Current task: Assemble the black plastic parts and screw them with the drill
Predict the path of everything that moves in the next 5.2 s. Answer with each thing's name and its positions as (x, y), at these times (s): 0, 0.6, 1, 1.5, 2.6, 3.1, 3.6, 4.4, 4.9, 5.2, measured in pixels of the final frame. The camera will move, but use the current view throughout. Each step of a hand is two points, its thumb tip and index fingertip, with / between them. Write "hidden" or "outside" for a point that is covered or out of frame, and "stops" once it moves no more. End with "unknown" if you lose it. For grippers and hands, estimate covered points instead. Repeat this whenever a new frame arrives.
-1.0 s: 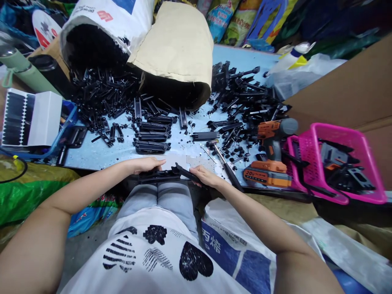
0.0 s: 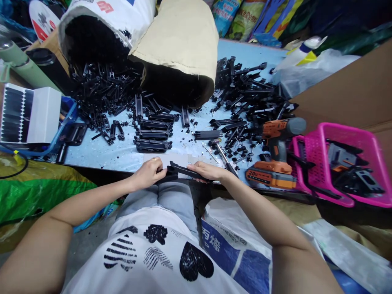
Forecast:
black plastic folding stand: (183, 173) (177, 162) (180, 164) (170, 169) (175, 174) (171, 172) (170, 171) (197, 162) (187, 162) (191, 160)
short black plastic hinge arm: hidden (150, 163) (149, 163) (151, 165) (157, 169) (158, 163) (141, 161) (353, 133) hidden hidden
left hand: (164, 168)/(158, 173) (148, 149)/(149, 157) (149, 152)/(151, 156) (151, 171)/(151, 162) (159, 173)/(155, 164) (160, 168)/(156, 161) (132, 161)/(133, 159) (154, 163)/(152, 150) (123, 128)/(117, 130) (118, 129)/(117, 126)
right hand: (187, 166)/(198, 181) (188, 150)/(195, 155) (153, 151)/(154, 149) (161, 160)/(165, 155) (156, 160)/(157, 160) (164, 162)/(163, 152) (177, 170)/(171, 166) (368, 130)/(378, 134) (189, 162)/(186, 152) (185, 159)/(188, 157)

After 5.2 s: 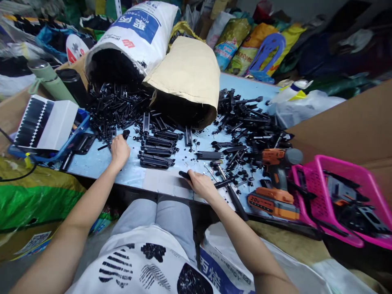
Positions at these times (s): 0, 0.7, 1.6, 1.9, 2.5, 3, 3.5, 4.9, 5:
black plastic folding stand: (193, 179) (175, 190) (181, 183) (178, 182) (179, 182) (179, 182) (175, 181) (171, 184) (178, 183)
short black plastic hinge arm: (125, 136) (168, 172) (163, 174) (158, 178) (159, 180) (160, 183) (159, 183) (158, 187) hidden
small black screw fastener: hidden hidden hidden hidden (197, 140) (172, 160) hidden hidden hidden
left hand: (125, 142)/(124, 138) (165, 177)/(168, 169) (161, 173)/(161, 168) (161, 180)/(159, 171) (163, 170)/(162, 162) (169, 157)/(168, 154) (161, 170)/(164, 170) (160, 184)/(158, 180) (166, 190)/(169, 180)
right hand: (187, 178)/(189, 175) (174, 175)/(171, 164) (167, 178)/(163, 168) (199, 146)/(199, 142) (195, 141)/(197, 138) (176, 162)/(177, 159) (179, 171)/(177, 164) (171, 194)/(168, 177) (183, 199)/(186, 176)

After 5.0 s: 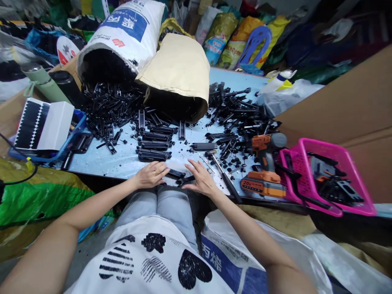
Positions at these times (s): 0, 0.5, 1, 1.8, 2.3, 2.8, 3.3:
black plastic folding stand: (175, 175) (177, 186) (180, 237) (165, 180) (168, 175) stops
metal hammer with black handle: (224, 175) (224, 175) (224, 175) (224, 175) (221, 174) (191, 179) (218, 174)
left hand: (164, 182)/(167, 173) (168, 180)/(168, 179) (158, 215)/(164, 221) (161, 169)/(153, 174) (158, 169)/(156, 167) (149, 174)/(157, 169) (160, 172)/(150, 171)
right hand: (181, 188)/(182, 168) (186, 179)/(194, 182) (199, 218)/(192, 217) (163, 187)/(165, 173) (214, 170)/(218, 168) (194, 183)/(195, 188) (183, 178)/(188, 169)

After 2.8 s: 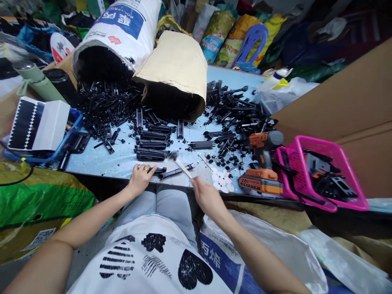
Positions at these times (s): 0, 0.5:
metal hammer with black handle: (190, 176) (217, 172)
left hand: (148, 173)/(156, 167) (159, 170)/(149, 170)
right hand: (194, 180)/(194, 185) (182, 176)/(187, 167)

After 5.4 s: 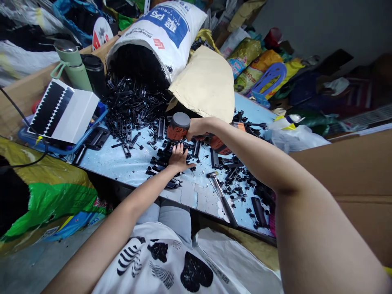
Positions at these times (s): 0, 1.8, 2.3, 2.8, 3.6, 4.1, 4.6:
orange cordless drill: hidden hidden (234, 143) (231, 137) (231, 155) (226, 164) (222, 176)
left hand: (197, 165)/(187, 150) (181, 173)/(176, 168) (174, 140)/(172, 139) (174, 140)/(173, 139) (184, 171)/(181, 156) (184, 190)/(178, 166) (175, 190)/(175, 170)

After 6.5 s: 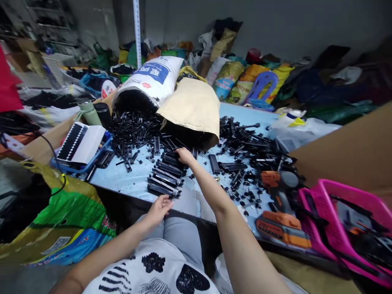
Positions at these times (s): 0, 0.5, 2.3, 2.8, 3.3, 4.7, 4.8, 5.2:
bunch of black folded stands: (168, 175) (164, 182) hidden hidden hidden hidden hidden hidden
short black plastic hinge arm: hidden hidden hidden hidden hidden (154, 176) (156, 179) (160, 184)
left hand: (173, 202)/(170, 198) (161, 184)/(163, 187) unknown
right hand: (178, 158)/(174, 154) (166, 173)/(165, 161) (133, 211)/(132, 205) (191, 201)/(192, 198) (188, 203)/(187, 197) (190, 196)/(194, 186) (194, 201)/(197, 194) (189, 202)/(191, 188)

